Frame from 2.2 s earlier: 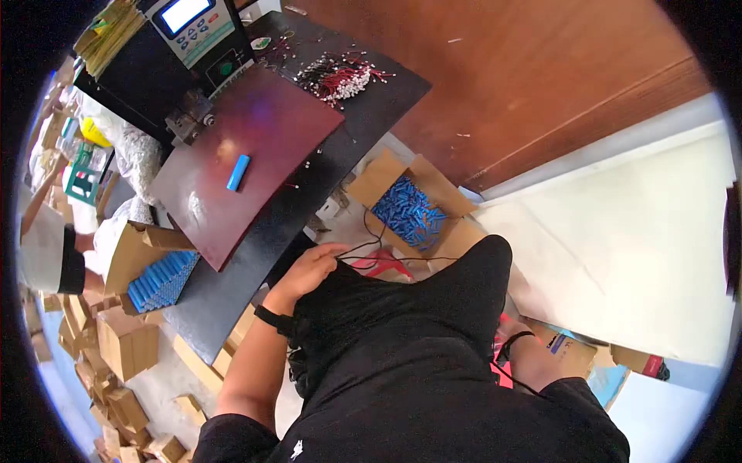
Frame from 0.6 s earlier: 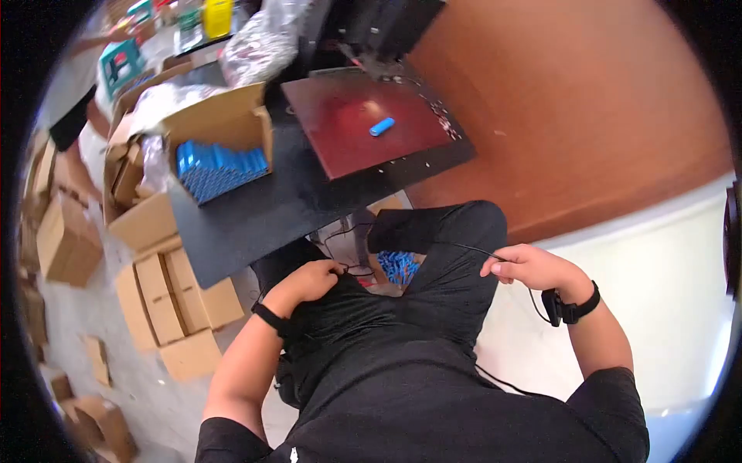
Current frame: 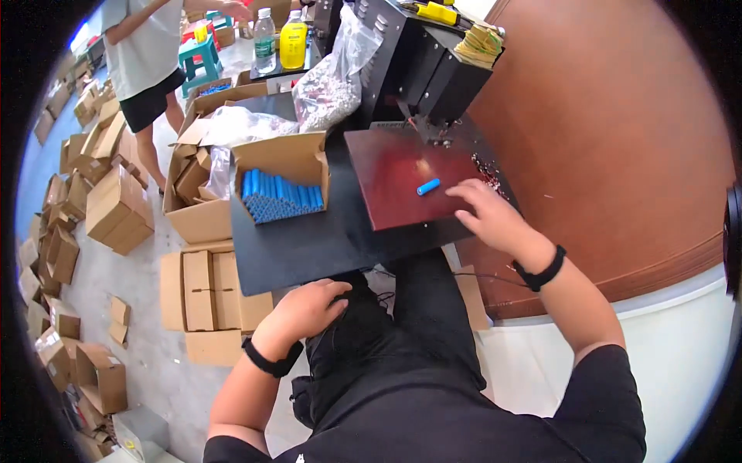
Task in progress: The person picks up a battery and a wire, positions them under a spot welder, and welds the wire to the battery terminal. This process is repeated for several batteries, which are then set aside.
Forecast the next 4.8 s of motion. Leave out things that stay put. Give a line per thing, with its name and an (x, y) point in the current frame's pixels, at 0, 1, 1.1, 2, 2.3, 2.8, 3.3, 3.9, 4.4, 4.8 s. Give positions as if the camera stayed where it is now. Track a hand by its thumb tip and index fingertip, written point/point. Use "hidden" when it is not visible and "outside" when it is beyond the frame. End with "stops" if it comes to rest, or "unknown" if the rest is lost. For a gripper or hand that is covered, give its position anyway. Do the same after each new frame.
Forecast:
blue cylindrical battery: (428, 186) (411, 174) (406, 177) (421, 170) (419, 165) (420, 163) (411, 166) (422, 158) stops
red and black wire lead: hidden hidden hidden (513, 161) (476, 176) (475, 175) (475, 176) (472, 169) stops
left hand: (345, 303)/(347, 287) (413, 185)/(410, 175) (409, 187)/(405, 178) (423, 181)/(416, 168) (419, 176)/(412, 166) (424, 171)/(414, 166) (417, 171)/(411, 160) (427, 166)/(415, 159) (428, 166)/(414, 158) (424, 167)/(410, 165)
right hand: (463, 215)/(453, 195) (501, 197)/(503, 192) (498, 195)/(500, 189) (525, 168)/(526, 166) (490, 182)/(492, 177) (489, 184)/(492, 177) (490, 183)/(492, 177) (486, 177)/(489, 171) (482, 176)/(485, 171) (482, 170)/(485, 167)

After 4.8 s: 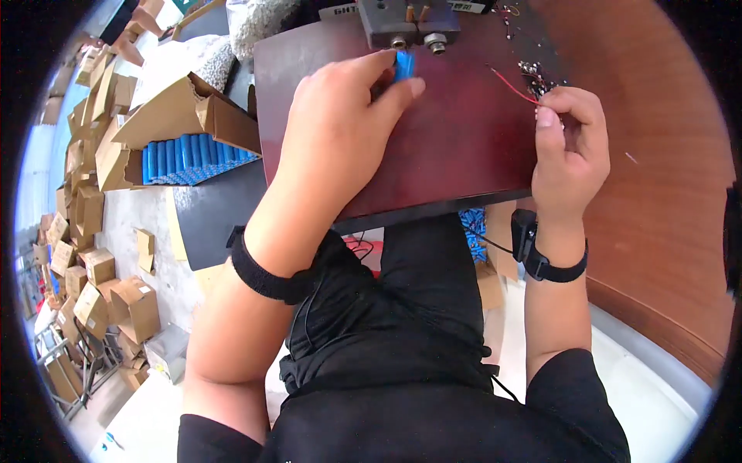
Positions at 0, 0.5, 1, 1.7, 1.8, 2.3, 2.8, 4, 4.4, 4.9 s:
blue cylindrical battery: (403, 66) (405, 73) (407, 65) (405, 61) (402, 59) (585, 189) hidden hidden hidden hidden
red and black wire lead: (514, 88) (463, 83) (466, 72) (454, 66) (452, 65) hidden hidden hidden hidden hidden
blue cylindrical battery: hidden hidden hidden hidden hidden hidden (169, 150) (400, 83) (405, 77) (404, 68)
red and black wire lead: hidden hidden hidden hidden hidden hidden hidden (574, 133) (526, 97) (521, 87)
left hand: (409, 87)/(386, 79) (408, 94)/(395, 64) (411, 83)/(398, 63) (406, 80)/(393, 64) (403, 80)/(391, 62) (201, 176)/(194, 147) (163, 170)/(167, 139) (398, 105)/(391, 75) (405, 97)/(394, 65) (409, 89)/(393, 65)
right hand: (540, 109)/(547, 104) (496, 85)/(497, 78) (495, 72)/(488, 72) (487, 63)/(477, 67) (485, 62)/(474, 65) (626, 205)/(614, 209) (568, 232)/(570, 222) (596, 147)/(599, 149) (550, 123)/(559, 124) (543, 110)/(546, 106)

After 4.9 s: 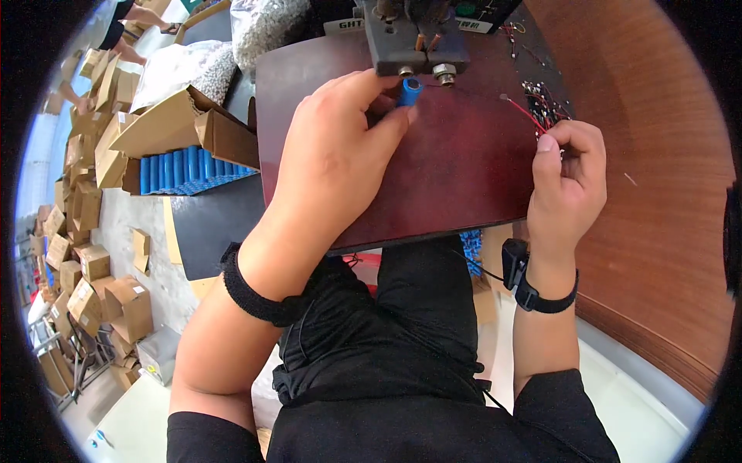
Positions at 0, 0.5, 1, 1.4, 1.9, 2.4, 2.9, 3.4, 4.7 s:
blue cylindrical battery: (408, 91) (408, 89) (407, 86) (412, 118) (408, 88) (410, 83) (409, 81) (537, 174) hidden
red and black wire lead: (525, 113) (519, 110) (519, 108) (492, 120) (464, 93) (466, 86) (467, 104) (570, 174) hidden
left hand: (413, 114)/(397, 88) (403, 113)/(396, 85) (405, 112)/(396, 88) (417, 138)/(418, 107) (415, 107)/(400, 91) (415, 107)/(398, 90) (414, 103)/(396, 86) (260, 190)/(252, 186) (357, 148)/(371, 113)
right hand: (546, 138)/(549, 135) (537, 137)/(548, 136) (537, 131)/(544, 128) (524, 129)/(527, 128) (489, 91)/(486, 100) (487, 85)/(486, 94) (482, 83)/(484, 95) (591, 184)/(588, 189) (588, 137)/(590, 136)

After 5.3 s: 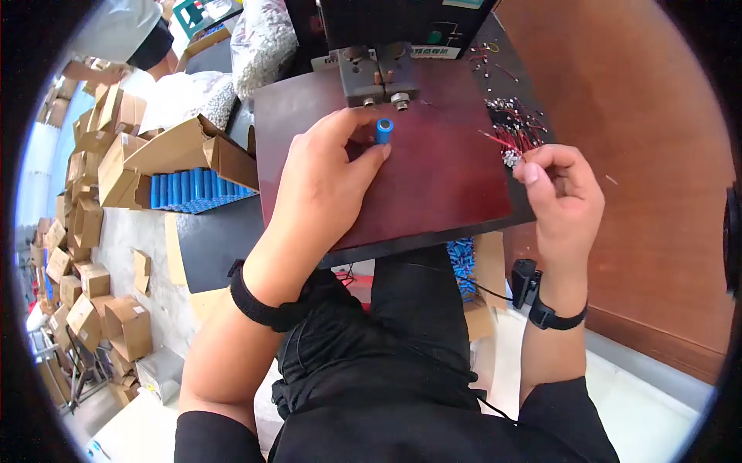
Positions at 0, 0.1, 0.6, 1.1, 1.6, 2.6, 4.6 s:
blue cylindrical battery: (383, 131) (381, 128) (379, 119) (379, 117) (380, 114) (375, 140) (376, 117)
red and black wire lead: (502, 142) (489, 147) (481, 140) (486, 122) (480, 129) (469, 123) (411, 121)
left hand: (381, 151)/(374, 123) (382, 147)/(374, 116) (374, 141)/(368, 116) (381, 134)/(367, 112) (377, 132)/(364, 114) (384, 146)/(371, 125) (381, 133)/(371, 120)
right hand: (527, 168)/(530, 161) (513, 171)/(516, 164) (501, 160)/(498, 156) (512, 144)/(504, 139) (506, 144)/(497, 142) (487, 131)/(483, 114) (433, 128)/(433, 122)

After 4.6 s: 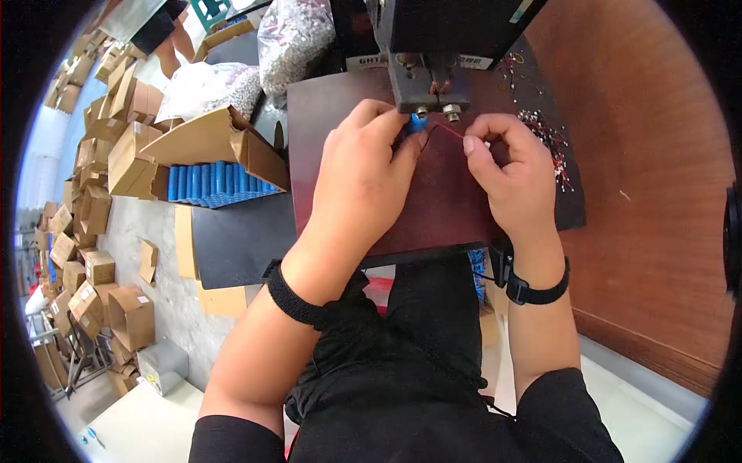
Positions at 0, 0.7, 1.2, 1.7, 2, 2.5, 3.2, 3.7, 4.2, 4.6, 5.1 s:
left hand: (420, 140)/(409, 126) (420, 141)/(410, 124) (427, 142)/(418, 126) (426, 138)/(412, 120) (425, 137)/(413, 122) (427, 136)/(411, 116) (427, 134)/(411, 113) (429, 137)/(412, 112) (428, 137)/(412, 116) (429, 134)/(417, 128) (427, 135)/(412, 117)
right hand: (470, 139)/(471, 133) (477, 134)/(486, 129) (474, 138)/(482, 134) (465, 138)/(475, 133) (468, 137)/(475, 128) (467, 135)/(474, 126) (465, 135)/(472, 124) (468, 138)/(474, 127) (470, 139)/(476, 132) (471, 138)/(478, 130) (467, 137)/(474, 125)

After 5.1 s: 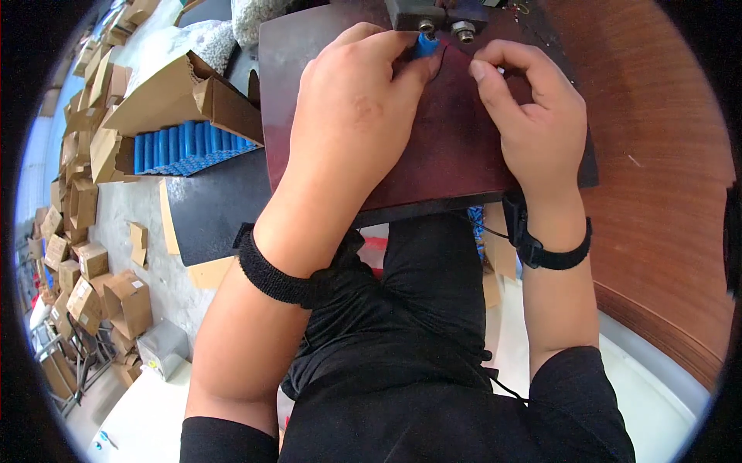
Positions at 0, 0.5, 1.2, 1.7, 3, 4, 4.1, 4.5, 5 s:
blue cylindrical battery: (423, 46) (423, 46) (415, 48) hidden (429, 65) (427, 55) (429, 56) (426, 52) hidden
red and black wire lead: (458, 51) (457, 54) (455, 57) (462, 61) (489, 71) (461, 51) (460, 50) (457, 51) hidden
left hand: (429, 65)/(409, 47) (430, 67)/(408, 46) (420, 68)/(402, 45) (417, 68)/(401, 45) (428, 82)/(417, 53) (426, 77)/(415, 51) (427, 78)/(417, 51) (426, 73)/(412, 51) (425, 69)/(410, 48)

